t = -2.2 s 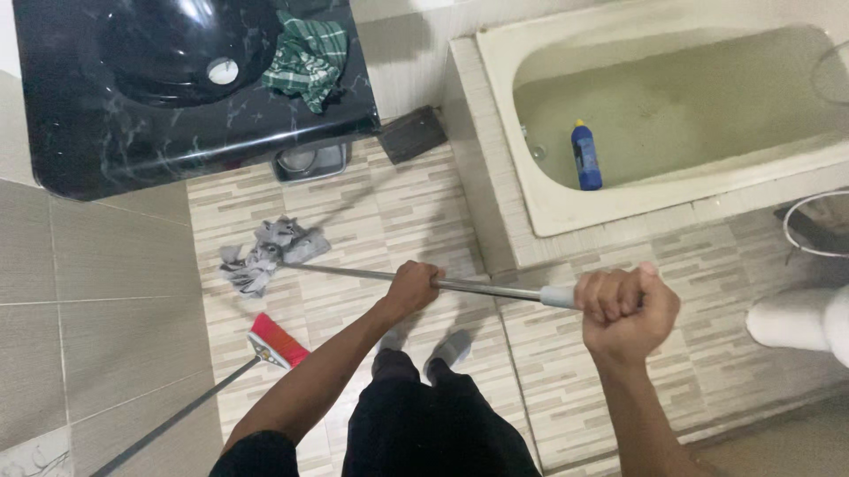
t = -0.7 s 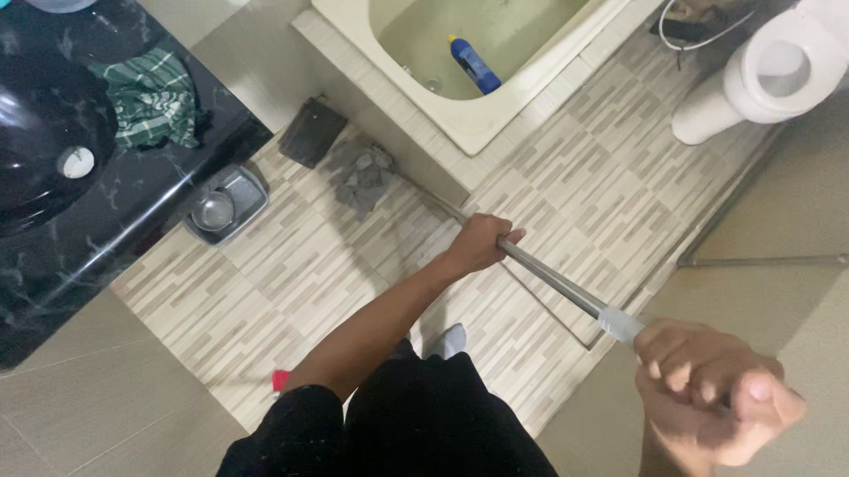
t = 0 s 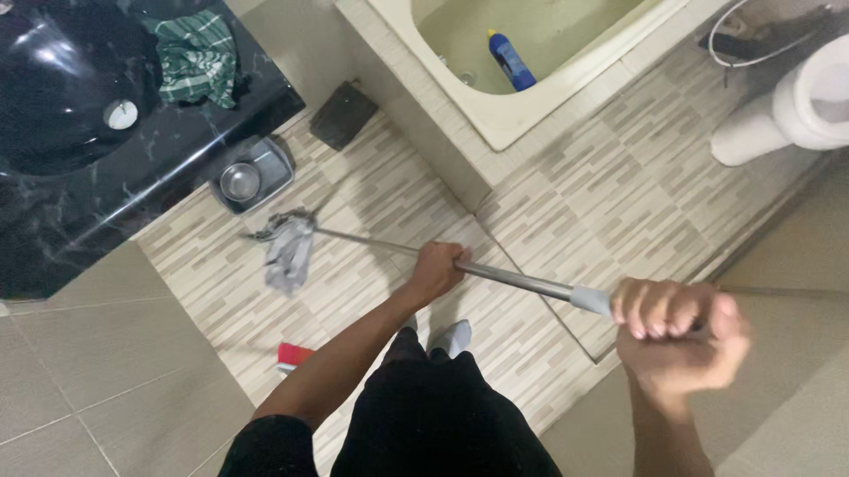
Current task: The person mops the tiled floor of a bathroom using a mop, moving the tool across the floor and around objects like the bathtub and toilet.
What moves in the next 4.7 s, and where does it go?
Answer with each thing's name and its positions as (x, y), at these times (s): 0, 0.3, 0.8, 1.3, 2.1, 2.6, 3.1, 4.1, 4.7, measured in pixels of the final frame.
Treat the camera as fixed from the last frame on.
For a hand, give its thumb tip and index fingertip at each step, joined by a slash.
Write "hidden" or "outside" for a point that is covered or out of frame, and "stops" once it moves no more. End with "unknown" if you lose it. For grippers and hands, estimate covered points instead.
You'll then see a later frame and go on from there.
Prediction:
grey strip mop with metal handle: (475, 269) (571, 277) (468, 304) (561, 305) (512, 315) (493, 340) (539, 368) (550, 415) (539, 419)
left hand: (470, 251)/(456, 266) (572, 253)/(541, 263) (456, 288)/(444, 298) (567, 270)/(539, 284) (519, 278)/(495, 290) (495, 316)/(476, 326) (546, 321)/(522, 324) (543, 348)/(527, 350) (515, 377)/(511, 377)
right hand: (732, 302)/(685, 336) outside (694, 299)/(668, 339) outside outside outside outside outside outside

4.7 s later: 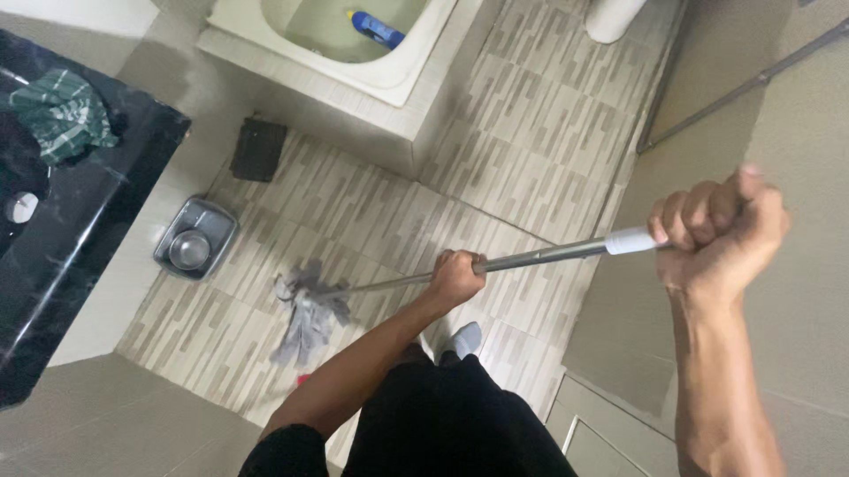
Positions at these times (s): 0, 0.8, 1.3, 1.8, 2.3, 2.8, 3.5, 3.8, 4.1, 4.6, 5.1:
grey strip mop with metal handle: (499, 264) (501, 270) (559, 232) (520, 278) (608, 258) (629, 298) (682, 221) (624, 230) (646, 176) (701, 102) (684, 96)
left hand: (482, 262)/(481, 266) (489, 271)/(475, 284) (551, 217)/(535, 231) (507, 279)/(495, 289) (583, 237)/(571, 239) (590, 281)/(585, 279) (650, 218)/(644, 226) (592, 245)/(582, 249) (615, 174)/(602, 189) (652, 130)/(651, 129) (638, 136)/(633, 136)
right hand: (760, 172)/(737, 237) (718, 208)/(704, 253) outside/(799, 338) (771, 225)/(738, 278) outside outside outside outside outside outside outside

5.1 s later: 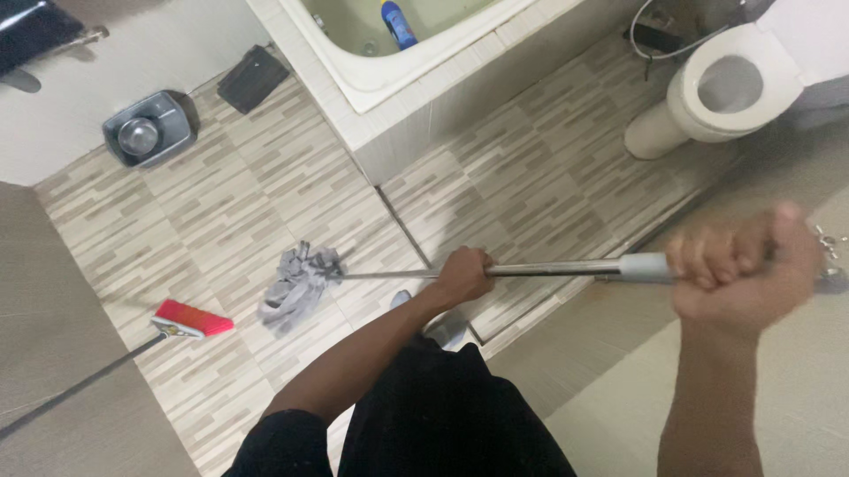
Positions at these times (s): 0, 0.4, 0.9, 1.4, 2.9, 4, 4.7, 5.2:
grey strip mop with metal handle: (505, 270) (511, 231) (454, 261) (454, 231) (411, 158) (511, 134) (486, 149) (459, 231)
left hand: (491, 277)/(489, 274) (502, 228)/(498, 228) (450, 269)/(446, 261) (447, 227)/(445, 217) (409, 173)/(407, 160) (487, 155)/(484, 145) (464, 166)/(461, 154) (453, 238)/(452, 239)
right hand: (789, 228)/(751, 281) (836, 276)/(769, 272) (657, 134)/(635, 194) (699, 146)/(672, 199) outside/(592, 60) outside (689, 1)/(687, 44) (562, 18)/(580, 73)

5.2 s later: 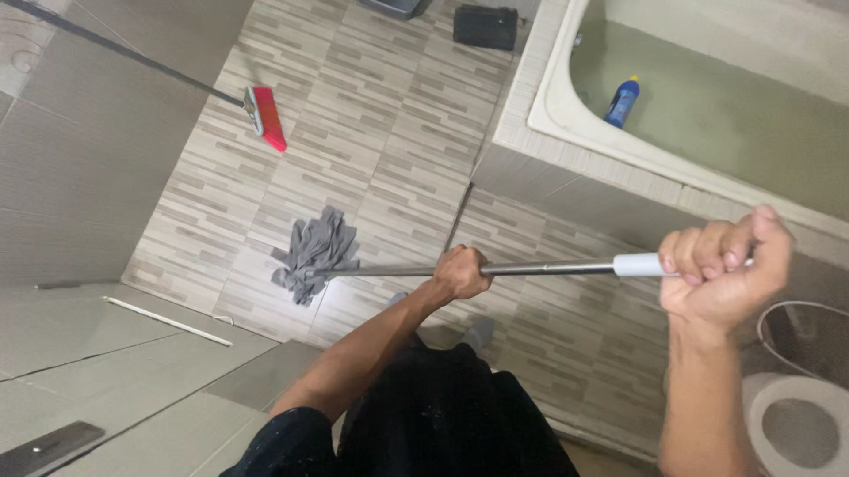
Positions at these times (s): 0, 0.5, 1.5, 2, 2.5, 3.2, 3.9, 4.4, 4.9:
grey strip mop with metal handle: (503, 270) (437, 223) (442, 194) (399, 167) (320, 177) (211, 150) (174, 99) (138, 97) (87, 105)
left hand: (487, 272)/(486, 273) (437, 220)/(444, 219) (442, 198)/(443, 199) (405, 175)/(405, 183) (340, 193)/(343, 195) (256, 167)/(260, 171) (232, 134)/(235, 122) (202, 140)/(208, 136) (166, 137)/(169, 147)
right hand: (777, 218)/(736, 270) (655, 270)/(620, 304) (707, 140)/(672, 190) (634, 57)/(603, 112) (469, 48)/(455, 115) (274, 51)/(270, 112) outside/(188, 55) outside/(138, 1) outside

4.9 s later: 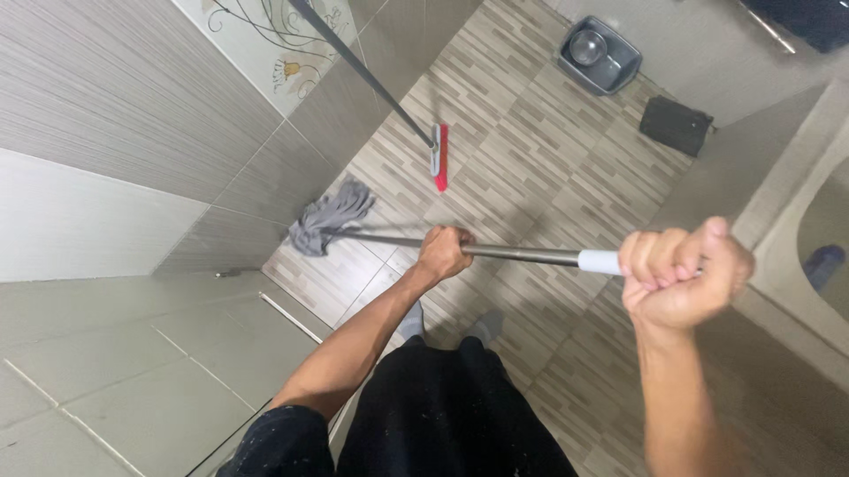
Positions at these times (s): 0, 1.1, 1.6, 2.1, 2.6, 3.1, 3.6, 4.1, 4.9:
grey strip mop with metal handle: (484, 250) (530, 317) (604, 319) (597, 362) (595, 413) (700, 427) (663, 441) (757, 421) (812, 437)
left hand: (471, 244)/(466, 250) (503, 303)/(506, 298) (561, 298)/(565, 289) (556, 331)/(558, 325) (557, 379)/(559, 376) (650, 387)/(652, 377) (613, 402)/(612, 398) (712, 390)/(709, 383) (764, 403)/(767, 393)
right hand: (720, 225)/(692, 279) (776, 324)/(758, 368) outside outside outside outside outside outside outside

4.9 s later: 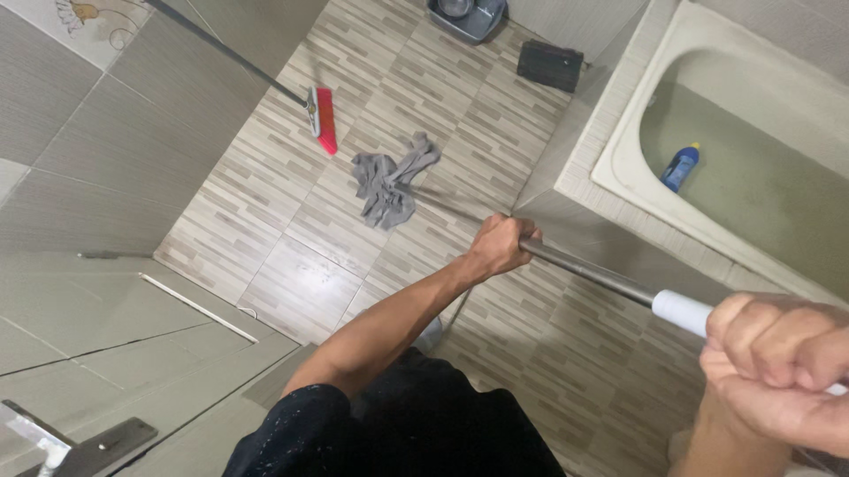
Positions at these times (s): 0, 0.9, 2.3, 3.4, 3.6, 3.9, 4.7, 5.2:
grey strip mop with metal handle: (545, 252) (579, 282) (569, 341) (618, 402) (658, 410) (703, 410) (697, 416) (675, 437)
left hand: (531, 245)/(535, 236) (564, 276)/(574, 266) (541, 337)/(543, 331) (572, 373)/(570, 375) (610, 382)/(611, 384) (672, 392)/(679, 381) (663, 391)/(669, 376) (647, 425)/(643, 419)
right hand: outside/(807, 373) (810, 461)/outside outside outside outside outside outside outside

